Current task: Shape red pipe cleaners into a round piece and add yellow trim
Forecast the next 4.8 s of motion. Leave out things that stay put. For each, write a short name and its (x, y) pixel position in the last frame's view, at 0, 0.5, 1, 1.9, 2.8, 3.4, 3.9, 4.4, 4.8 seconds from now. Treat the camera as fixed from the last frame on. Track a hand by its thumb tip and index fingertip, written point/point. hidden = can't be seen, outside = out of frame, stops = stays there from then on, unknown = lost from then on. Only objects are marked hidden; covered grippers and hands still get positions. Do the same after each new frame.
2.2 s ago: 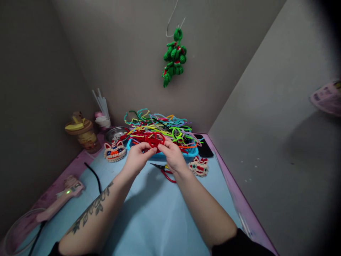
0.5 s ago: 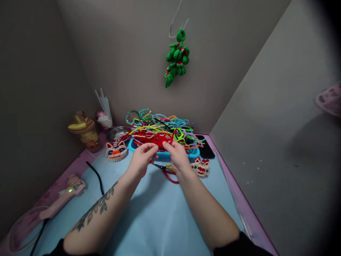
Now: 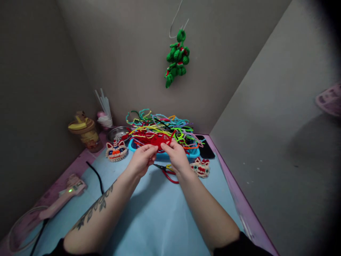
round red pipe cleaner piece: (160, 143) (160, 143) (158, 143) (160, 139) (158, 145) (159, 152) (159, 148) (160, 143) (159, 144)
left hand: (160, 146)/(155, 153) (160, 146)/(154, 151) (157, 146)/(149, 152) (156, 144)/(151, 143) (159, 148)/(159, 152) (161, 154)/(159, 159) (156, 145)/(154, 142) (162, 147)/(160, 151) (161, 147)/(156, 154)
right hand: (162, 143)/(163, 150) (162, 142)/(163, 150) (160, 147)/(164, 152) (163, 142)/(160, 142) (161, 147)/(165, 152) (163, 147)/(163, 150) (163, 144)/(164, 149) (168, 139)/(166, 144) (163, 142)/(163, 147)

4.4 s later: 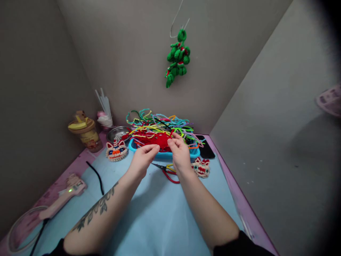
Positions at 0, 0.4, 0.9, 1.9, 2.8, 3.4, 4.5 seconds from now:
round red pipe cleaner piece: (160, 143) (159, 144) (160, 145) (159, 144) (158, 145) (163, 150) (159, 143)
left hand: (163, 147)/(160, 151) (162, 147)/(156, 154) (162, 146)/(155, 155) (162, 150)/(153, 159) (161, 151)/(150, 158) (165, 154)/(156, 160) (162, 147)/(155, 155)
right hand: (169, 139)/(167, 144) (164, 142)/(164, 147) (172, 139)/(170, 139) (169, 144)/(168, 148) (165, 144)/(165, 147) (171, 139)/(171, 143) (163, 144)/(163, 147)

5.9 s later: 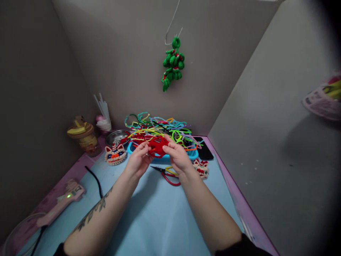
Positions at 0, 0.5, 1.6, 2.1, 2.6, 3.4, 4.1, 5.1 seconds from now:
left hand: (151, 146)/(149, 144) (151, 146)/(155, 144) (154, 147)/(146, 144) (151, 147)/(142, 147) (149, 145)/(139, 144) (157, 149)/(146, 139) (157, 149)/(149, 140) (161, 151)/(152, 140)
right hand: (163, 146)/(166, 152) (160, 151)/(164, 156) (159, 145)/(159, 151) (158, 147)/(157, 152) (160, 147)/(159, 150) (166, 143)/(166, 143) (163, 147)/(161, 147) (163, 146)/(163, 150)

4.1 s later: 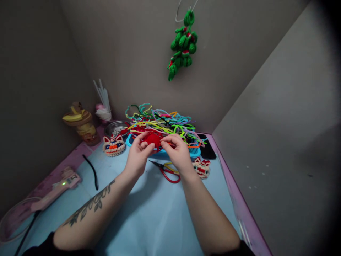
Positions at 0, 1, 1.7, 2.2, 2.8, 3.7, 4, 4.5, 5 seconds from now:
right hand: (163, 142)/(161, 142) (163, 141)/(163, 146) (163, 144)/(159, 140) (164, 143)/(161, 146) (161, 142)/(161, 148) (162, 141)/(162, 147) (160, 143)/(160, 148) (157, 145)/(158, 150) (158, 146)/(159, 151)

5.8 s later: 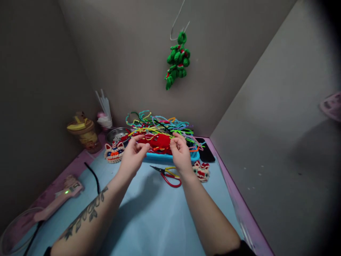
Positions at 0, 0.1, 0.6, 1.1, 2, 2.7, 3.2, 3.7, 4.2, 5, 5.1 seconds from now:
round red pipe cleaner piece: (161, 143) (161, 143) (157, 144) (159, 142) (153, 143) (157, 148) (159, 149) (158, 145) (159, 144) (151, 150) (152, 150)
left hand: (151, 144)/(146, 137) (155, 147)/(146, 135) (155, 147)/(147, 136) (154, 146)/(149, 136) (142, 139)/(150, 135) (145, 140)/(154, 138) (155, 149)/(153, 137) (155, 149)/(153, 137) (150, 144)/(148, 134) (146, 143)/(147, 139) (145, 144)/(145, 139)
right hand: (172, 140)/(170, 144) (171, 141)/(168, 144) (162, 147)/(161, 151) (165, 142)/(164, 142) (169, 153)/(168, 146) (165, 148)/(162, 147) (166, 146)/(164, 144) (166, 147)/(164, 145) (165, 147)/(167, 147) (163, 144)/(161, 145) (164, 144)/(162, 144)

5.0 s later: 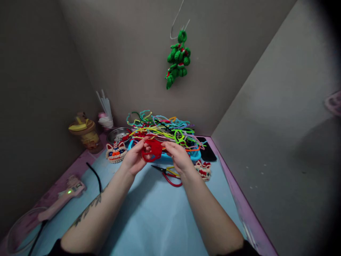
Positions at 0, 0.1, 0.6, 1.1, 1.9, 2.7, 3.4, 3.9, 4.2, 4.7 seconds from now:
round red pipe cleaner piece: (152, 149) (153, 149) (157, 144) (156, 146) (156, 146) (106, 129) (104, 128) (126, 133) (141, 139) (147, 143)
single red pipe cleaner: hidden hidden hidden hidden hidden hidden (144, 121) (158, 127) (164, 164) (159, 167)
left hand: (147, 143)/(148, 138) (147, 143)/(146, 138) (145, 140)/(145, 138) (156, 145)/(148, 139) (158, 148)/(150, 139) (109, 131)/(101, 119) (107, 132)/(103, 122) (121, 135)/(122, 128) (137, 141)/(138, 133) (144, 144)/(143, 136)
right hand: (164, 144)/(163, 144) (165, 144)/(163, 143) (160, 148)/(164, 152) (161, 147)/(161, 152) (160, 149)/(160, 153) (157, 142)/(155, 140) (148, 108)/(143, 113) (164, 112)/(164, 109) (173, 154)/(170, 154) (173, 153)/(168, 157)

